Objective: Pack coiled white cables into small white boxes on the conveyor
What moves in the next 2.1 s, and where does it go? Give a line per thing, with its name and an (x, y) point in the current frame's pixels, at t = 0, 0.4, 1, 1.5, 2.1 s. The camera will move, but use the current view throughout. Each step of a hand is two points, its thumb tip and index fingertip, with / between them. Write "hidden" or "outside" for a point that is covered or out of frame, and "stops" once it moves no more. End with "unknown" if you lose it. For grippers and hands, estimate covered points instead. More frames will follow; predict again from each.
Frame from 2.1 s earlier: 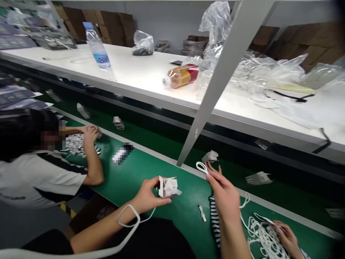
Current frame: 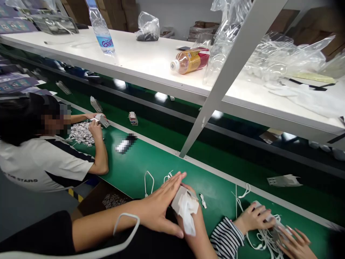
small white box: (184, 204) (215, 164) (228, 159) stops
coiled white cable: (169, 176) (169, 176) (169, 176) (175, 176) (171, 191)
left hand: (180, 237)/(181, 177) (150, 182)/(150, 170) (148, 182)/(148, 174) (156, 177)/(157, 173) (173, 196)/(173, 186)
right hand: (178, 195)/(181, 186) (213, 161)/(216, 163) (190, 170)/(192, 171) (175, 174)/(177, 178) (174, 190)/(172, 190)

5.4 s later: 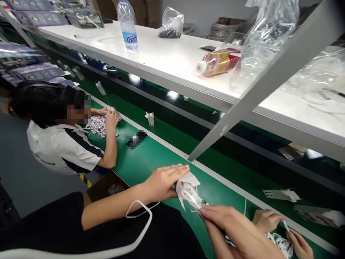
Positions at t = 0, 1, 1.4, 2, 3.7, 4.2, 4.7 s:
small white box: (187, 189) (208, 236) (216, 247) (207, 243) (234, 166) (251, 172) (251, 172)
coiled white cable: (174, 184) (174, 184) (174, 184) (174, 184) (174, 184) (176, 183) (183, 182)
left hand: (185, 192)/(191, 170) (196, 228)/(204, 195) (196, 225)/(205, 195) (193, 224)/(204, 203) (171, 184)/(170, 179) (177, 180)/(173, 181) (180, 178)/(180, 182)

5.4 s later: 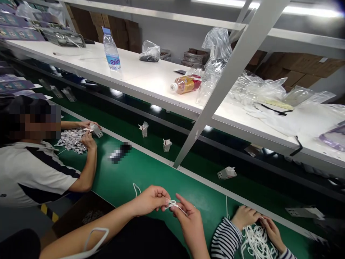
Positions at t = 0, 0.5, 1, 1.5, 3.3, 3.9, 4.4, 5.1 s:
small white box: (167, 145) (167, 145) (173, 145) (157, 173) (167, 219) (176, 213) (177, 210) (186, 209)
coiled white cable: (174, 205) (177, 203) (190, 198) (168, 183) hidden hidden hidden hidden
left hand: (170, 201)/(169, 202) (164, 166)/(163, 163) (174, 149)/(172, 146) (156, 185)/(157, 170) (169, 235)/(173, 204) (169, 223)/(173, 198) (170, 221)/(174, 196) (178, 228)/(182, 198)
right hand: (172, 205)/(174, 194) (179, 204)/(179, 205) (263, 186)/(256, 195) (175, 188)/(172, 183) (178, 215)/(176, 209) (182, 212)/(180, 195) (175, 224)/(170, 211) (192, 213)/(192, 192)

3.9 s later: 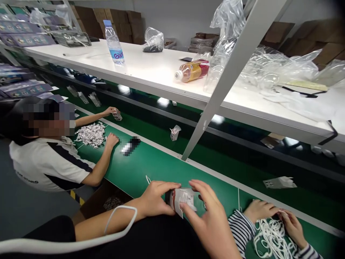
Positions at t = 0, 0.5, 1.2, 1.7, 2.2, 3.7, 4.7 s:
small white box: (182, 201) (184, 198) (195, 196) (192, 194) (193, 205) (211, 159) (202, 188)
left hand: (177, 209)/(181, 187) (178, 208)/(182, 185) (186, 215)/(190, 187) (182, 202)/(193, 184) (186, 215)/(193, 193) (207, 178)/(203, 167) (202, 204)/(199, 183)
right hand: (190, 201)/(186, 184) (182, 211)/(177, 199) (200, 202)/(199, 182) (194, 196)/(188, 203) (200, 213)/(191, 213) (211, 182)/(209, 165) (204, 206)/(206, 184)

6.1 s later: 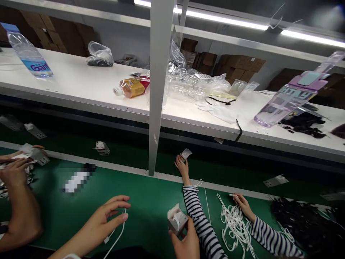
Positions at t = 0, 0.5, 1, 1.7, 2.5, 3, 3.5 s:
small white box: hidden hidden (190, 157) (197, 164) stops
bunch of white cables: hidden hidden hidden (238, 227) (238, 223) (153, 207) (144, 210)
left hand: (128, 212)/(130, 209) (131, 195)/(133, 196) (129, 197)/(132, 192) (239, 201)/(232, 194) unknown

